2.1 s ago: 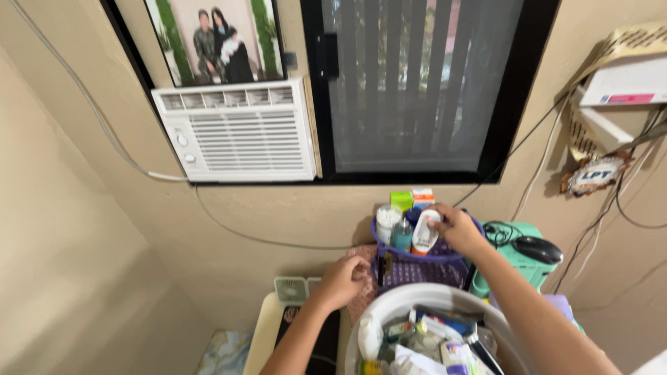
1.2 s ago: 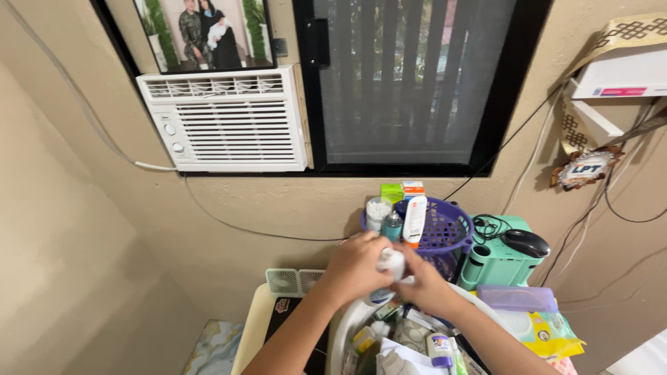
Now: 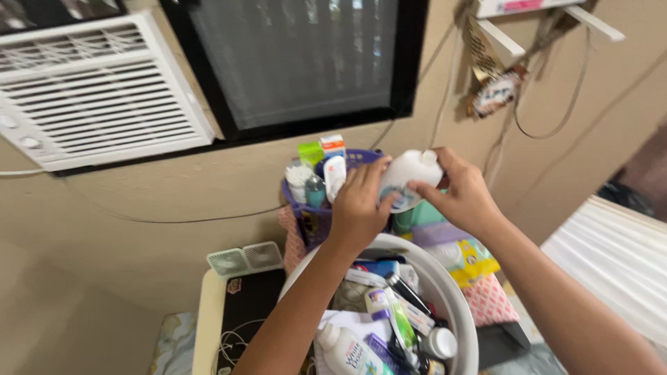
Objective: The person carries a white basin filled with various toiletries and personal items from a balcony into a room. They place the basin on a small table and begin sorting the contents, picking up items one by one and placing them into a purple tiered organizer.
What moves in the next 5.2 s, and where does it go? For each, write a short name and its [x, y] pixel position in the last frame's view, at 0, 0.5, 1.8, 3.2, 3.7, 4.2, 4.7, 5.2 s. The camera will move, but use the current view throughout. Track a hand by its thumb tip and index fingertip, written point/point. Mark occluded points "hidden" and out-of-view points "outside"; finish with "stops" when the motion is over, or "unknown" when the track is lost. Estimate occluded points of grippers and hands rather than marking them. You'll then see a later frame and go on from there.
slim white bottle with blue label: [409, 179] [359, 141] stops
small pale green spray bottle: hidden hidden hidden [315, 306] [353, 204] [354, 181] [347, 176] [347, 176]
left hand: [396, 195]/[386, 159] [292, 194]/[286, 182] [340, 273]/[332, 269] [329, 285]/[325, 278] [352, 184]/[343, 173] [316, 172]/[311, 162] [336, 231]/[333, 217] [329, 210]/[326, 203]
right hand: [413, 186]/[423, 159] [355, 138]/[371, 120] [355, 257]/[349, 246] [355, 167]/[353, 154] [354, 209]/[347, 187] [356, 181]/[358, 168] [383, 240]/[372, 235] [391, 316]/[365, 294]

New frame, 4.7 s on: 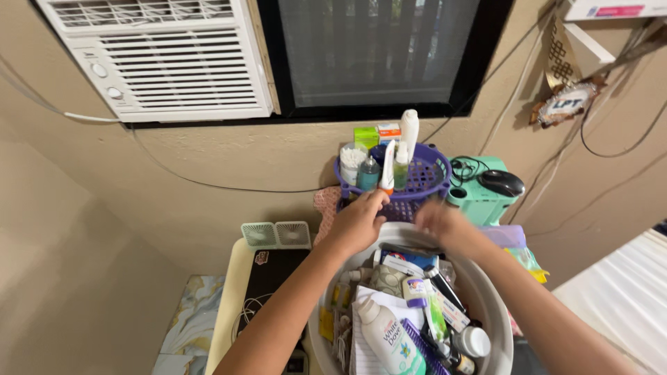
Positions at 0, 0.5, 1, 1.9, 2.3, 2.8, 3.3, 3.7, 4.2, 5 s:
small white bottle with purple cap: [415, 293] [416, 293] [408, 176] [404, 185] stops
White Dove powder bottle: [390, 337] [390, 337] [390, 337] [397, 323] [438, 150] [427, 138] stops
green and white tube: [435, 312] [435, 312] [435, 312] [435, 312] [435, 312] [435, 312] [435, 312] [435, 312] [435, 309] [408, 213]
small white jar: [472, 342] [472, 342] [472, 342] [472, 342] [472, 342] [472, 342] [472, 342] [472, 342] [474, 338] [448, 171]
left hand: [384, 213]/[383, 200] [380, 193]/[378, 185] [378, 217]/[374, 209] [368, 221]/[366, 216] [367, 225]/[364, 218] [357, 234]/[355, 228] [375, 230]/[373, 223] [381, 242]/[383, 237] [423, 288]/[433, 284] [395, 212]/[392, 197]
right hand: [426, 232]/[416, 225] [425, 305]/[401, 279] [407, 182]/[419, 174] [385, 332]/[378, 276] [436, 153]/[457, 116] [427, 136]/[444, 114] [434, 144]/[448, 115] [456, 268]/[441, 251] [468, 355]/[465, 316] [457, 174]/[463, 152]

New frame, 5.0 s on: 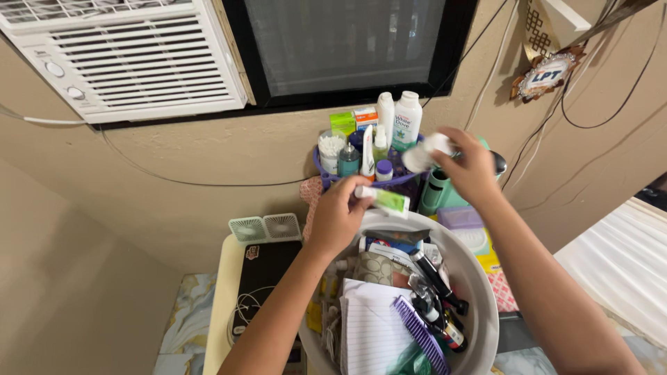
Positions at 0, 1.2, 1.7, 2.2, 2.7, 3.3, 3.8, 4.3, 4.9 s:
green and white tube: [386, 199] [396, 142] [394, 147] stops
blue bottle with white end: [394, 246] [394, 246] [394, 246] [403, 245] [410, 187] [421, 130] stops
dark gray and gold packet: [397, 235] [397, 235] [397, 235] [397, 235] [397, 235] [397, 235] [382, 245] [405, 221] [408, 219]
left hand: [372, 199]/[368, 184] [356, 165]/[353, 156] [367, 229]/[374, 225] [373, 236]/[359, 234] [400, 193]/[390, 165] [346, 208]/[344, 198] [360, 244]/[363, 245] [375, 245]/[373, 243] [383, 262]/[371, 236]
right hand: [435, 155]/[440, 132] [401, 137]/[406, 136] [435, 194]/[431, 194] [422, 247]/[419, 223] [406, 207]/[416, 190] [416, 137]/[437, 130] [419, 171]/[421, 169] [408, 265]/[400, 255] [410, 319]/[403, 314]

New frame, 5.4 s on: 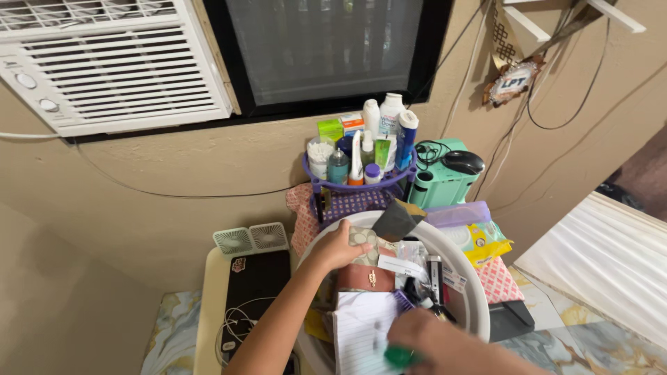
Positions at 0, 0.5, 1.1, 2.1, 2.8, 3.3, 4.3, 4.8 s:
patterned beige and brown wallet: [367, 262] [364, 262] [366, 249] [513, 233] [475, 245] stops
translucent green bottle: [401, 354] [402, 149] [396, 147] stops
purple comb: [404, 302] [404, 302] [404, 302] [404, 302] [404, 302] [413, 300] [432, 150] [422, 151]
left hand: [370, 248]/[347, 223] [363, 258]/[331, 226] [369, 233]/[346, 199] [421, 236]/[417, 225] [391, 267]/[383, 260] [405, 280]/[400, 269] [351, 238]/[350, 231] [327, 211]/[321, 202]
right hand: [409, 366]/[395, 345] [412, 155]/[402, 132] [423, 179]/[431, 146] [535, 241]/[528, 236] [490, 263]/[506, 237] [426, 294]/[424, 268] [446, 157]/[444, 152] [432, 154]/[427, 143]

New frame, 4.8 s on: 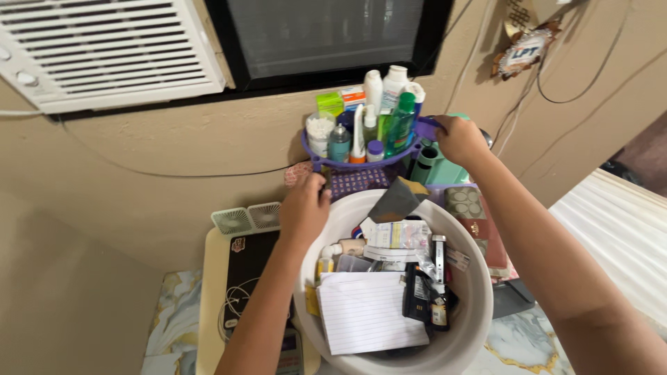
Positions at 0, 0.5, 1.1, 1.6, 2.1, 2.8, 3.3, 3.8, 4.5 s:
small clear plastic box: [354, 265] [354, 265] [354, 265] [354, 265] [355, 277] [377, 232] [390, 232] [377, 236] [361, 230]
white lined notepad: [369, 311] [369, 311] [379, 317] [372, 327] stops
left hand: [328, 191]/[322, 182] [348, 247]/[347, 240] [370, 282]/[363, 282] [332, 271]/[349, 255] [342, 302]/[343, 254] [372, 264]/[350, 197] [383, 268]/[367, 203] [383, 264]/[353, 213] [366, 247]/[350, 203]
right hand: [437, 130]/[432, 118] [443, 215]/[435, 196] [411, 261]/[404, 242] [406, 255]/[395, 238] [361, 285]/[359, 257] [398, 231]/[376, 222] [405, 228]/[376, 226] [395, 238]/[392, 218] [370, 242]/[363, 207]

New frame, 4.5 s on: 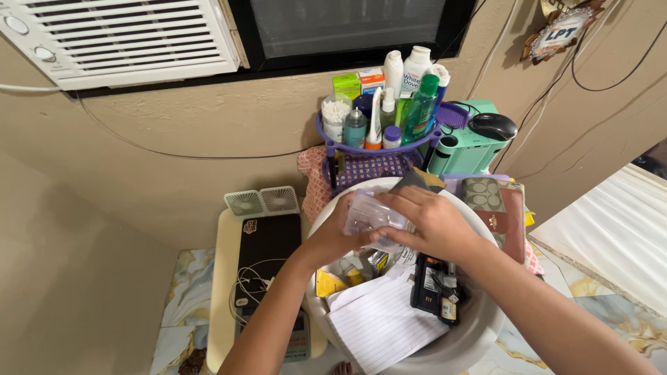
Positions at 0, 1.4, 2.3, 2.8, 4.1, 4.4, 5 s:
small clear plastic box: [375, 220] [382, 220] [368, 206] [336, 191] [328, 330] [335, 318] [383, 190]
white plastic basin: [406, 276] [406, 276] [406, 276] [406, 276] outside outside [436, 353]
left hand: [380, 238]/[365, 192] [377, 229]/[359, 186] [350, 210]/[341, 189] [320, 196]/[316, 174] [303, 340]/[309, 314] [313, 333]/[308, 300] [372, 183]/[377, 184]
right hand: [385, 233]/[379, 196] [392, 240]/[384, 196] [377, 234]/[372, 177] [476, 212]/[479, 192] [515, 315]/[498, 332] [504, 299]/[499, 303] [477, 267]/[491, 270]

